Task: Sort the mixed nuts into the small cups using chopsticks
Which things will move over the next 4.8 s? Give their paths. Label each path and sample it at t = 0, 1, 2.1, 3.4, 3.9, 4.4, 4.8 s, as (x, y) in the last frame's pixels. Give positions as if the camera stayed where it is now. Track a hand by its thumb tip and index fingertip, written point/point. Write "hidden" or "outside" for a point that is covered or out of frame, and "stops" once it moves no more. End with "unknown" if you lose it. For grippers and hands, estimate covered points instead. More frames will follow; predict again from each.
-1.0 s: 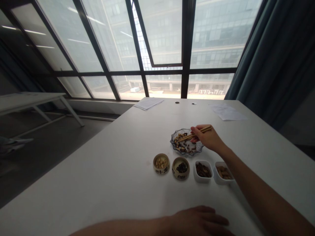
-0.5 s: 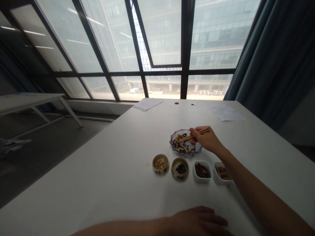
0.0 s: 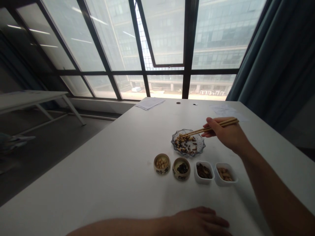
pair of wooden chopsticks: (209, 128) (198, 135) (209, 140) (198, 135) (215, 135) (217, 133) (206, 134)
right hand: (203, 118)/(203, 127) (192, 130)/(194, 137) (201, 127)/(201, 139) (193, 125)/(194, 135) (205, 119)/(205, 134) (207, 119)/(206, 132) (196, 126)/(200, 135)

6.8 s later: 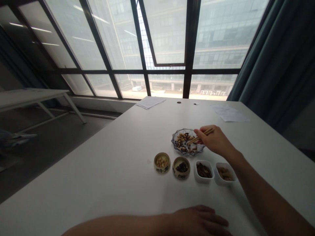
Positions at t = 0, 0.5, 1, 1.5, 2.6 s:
pair of wooden chopsticks: (201, 136) (208, 133) (208, 143) (207, 147) (192, 138)
right hand: (193, 131)/(199, 141) (200, 125)/(202, 136) (196, 133)/(197, 147) (196, 139)/(201, 151) (186, 134)/(188, 142)

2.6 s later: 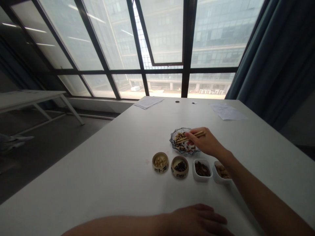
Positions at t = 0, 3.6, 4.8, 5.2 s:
pair of wooden chopsticks: (191, 137) (197, 132) (195, 142) (189, 147)
right hand: (185, 133)/(187, 141) (190, 127)/(194, 136) (186, 133)/(187, 146) (180, 139)/(181, 151)

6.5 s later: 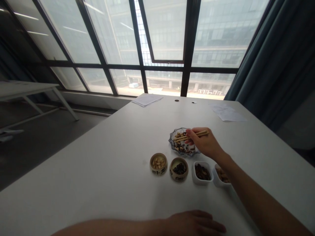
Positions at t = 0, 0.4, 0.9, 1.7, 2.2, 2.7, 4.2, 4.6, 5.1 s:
pair of wooden chopsticks: (190, 136) (194, 136) (223, 153) (216, 137) (194, 136) (193, 137) (202, 135) (195, 137) (196, 136)
right hand: (185, 130)/(185, 139) (188, 126)/(189, 136) (206, 139)/(207, 153) (203, 127)/(202, 137) (187, 131)/(189, 138) (186, 132)/(188, 139) (195, 125)/(196, 133) (188, 131)/(189, 139) (190, 128)/(191, 136)

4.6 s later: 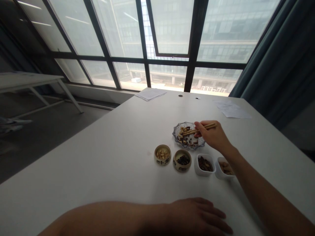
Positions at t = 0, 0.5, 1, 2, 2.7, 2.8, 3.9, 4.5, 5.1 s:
pair of wooden chopsticks: (199, 130) (200, 129) (224, 133) (220, 149) (225, 148) (230, 148) (227, 135) (224, 136) (293, 145)
small dark nut: hidden hidden hidden hidden hidden hidden hidden (201, 143) (221, 157)
right hand: (193, 123)/(194, 131) (195, 120)/(195, 129) (213, 116)/(212, 129) (216, 133)/(217, 145) (225, 138)/(225, 143) (229, 135)/(230, 142) (228, 122)/(224, 131) (224, 122)/(222, 134) (295, 117)/(278, 137)

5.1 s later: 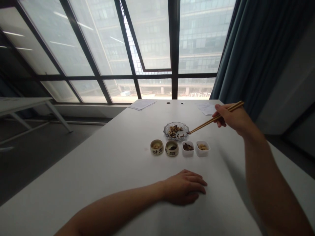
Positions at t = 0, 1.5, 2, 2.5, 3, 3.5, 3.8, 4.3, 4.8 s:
pair of wooden chopsticks: (217, 118) (191, 125) (191, 125) (218, 116) (230, 122) (216, 117) (196, 121) (192, 125) (191, 127)
right hand: (212, 104)/(213, 116) (188, 121)/(189, 126) (189, 120)/(190, 126) (210, 106)/(213, 113) (219, 112)/(223, 119) (208, 106)/(210, 115) (192, 113)/(193, 120) (185, 119)/(188, 126) (185, 120)/(187, 127)

